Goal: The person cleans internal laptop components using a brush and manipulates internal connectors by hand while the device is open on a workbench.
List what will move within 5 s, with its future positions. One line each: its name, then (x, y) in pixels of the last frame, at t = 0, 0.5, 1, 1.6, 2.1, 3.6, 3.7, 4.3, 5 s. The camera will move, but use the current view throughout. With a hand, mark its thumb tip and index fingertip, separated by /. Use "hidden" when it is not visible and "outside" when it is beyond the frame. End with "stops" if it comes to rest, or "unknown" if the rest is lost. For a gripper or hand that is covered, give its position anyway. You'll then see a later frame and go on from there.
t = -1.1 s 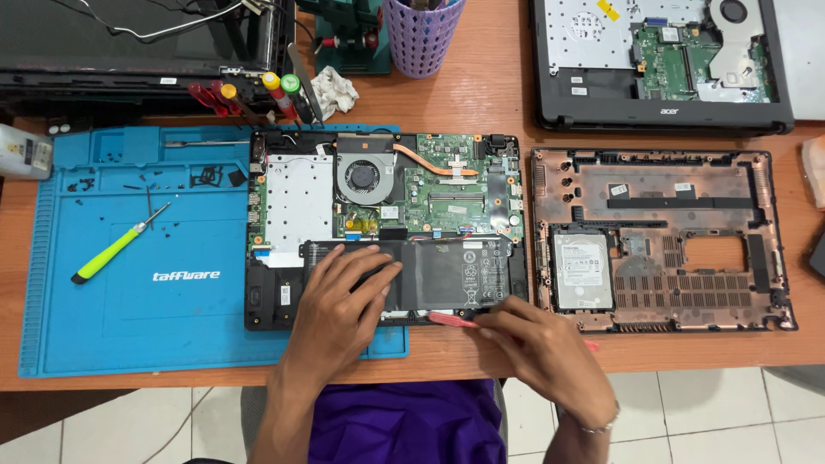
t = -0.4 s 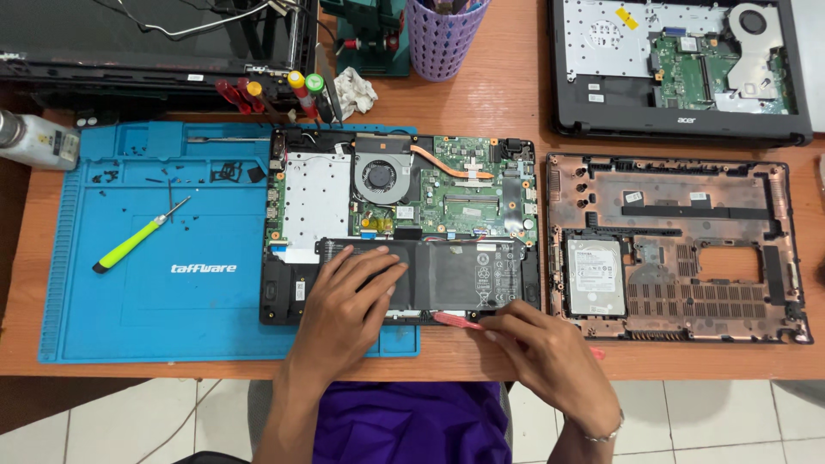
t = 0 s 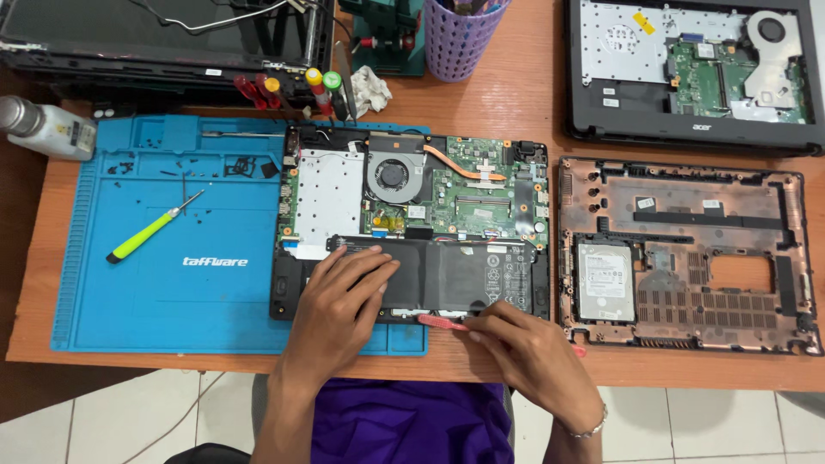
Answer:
pink toothbrush: (459, 326) (447, 325) (430, 327) (437, 311) (421, 327) (409, 334) (408, 330) (391, 331) (378, 327)
left hand: (378, 287)/(393, 264) (362, 291)/(376, 267) (357, 291)/(371, 267) (350, 292)/(365, 266) (346, 294)/(359, 268) (337, 298)/(349, 270) (336, 297)/(349, 269) (334, 297)/(347, 271) (314, 300)/(322, 275)
right hand: (478, 338)/(469, 322) (469, 337)/(461, 324) (452, 340)/(442, 327) (455, 325)/(451, 312) (441, 344)/(434, 328) (431, 350)/(423, 333) (430, 347)/(423, 333) (410, 344)/(406, 332) (394, 342)/(389, 326)

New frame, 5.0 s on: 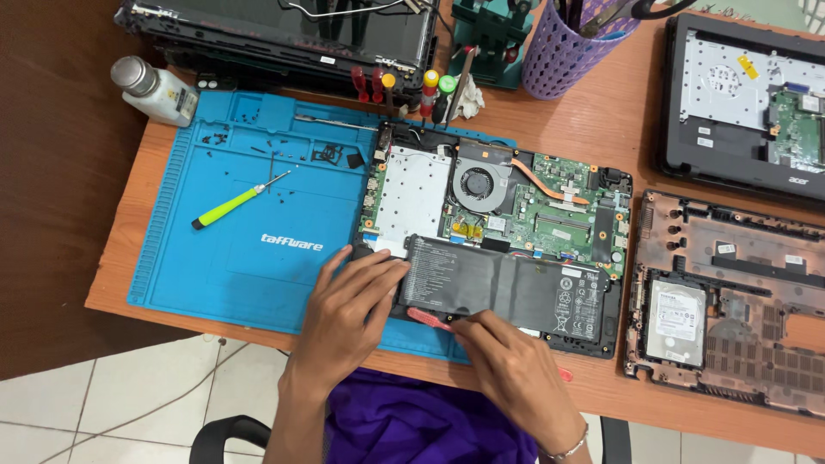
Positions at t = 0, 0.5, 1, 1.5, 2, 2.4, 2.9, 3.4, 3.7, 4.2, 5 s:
pink toothbrush: (446, 326) (441, 328) (436, 323) (417, 322) (413, 318) (420, 305) (412, 319) (433, 305) (418, 299) (355, 272) (357, 289)
left hand: (389, 290)/(401, 266) (360, 289)/(375, 261) (354, 292)/(366, 264) (353, 292)/(365, 266) (348, 292)/(361, 269) (346, 291)/(360, 268) (347, 292)/(360, 269) (367, 299)/(372, 281) (405, 302)/(401, 298) (350, 281)/(347, 282) (353, 295)/(341, 304)
right hand: (461, 344)/(458, 327) (459, 347)/(452, 329) (453, 342)/(448, 323) (433, 338)/(430, 321) (437, 341)/(428, 316) (442, 332)/(434, 309) (441, 352)/(426, 322) (440, 329)/(433, 296) (421, 318)/(420, 292) (429, 310)/(437, 262) (424, 320)/(442, 248)

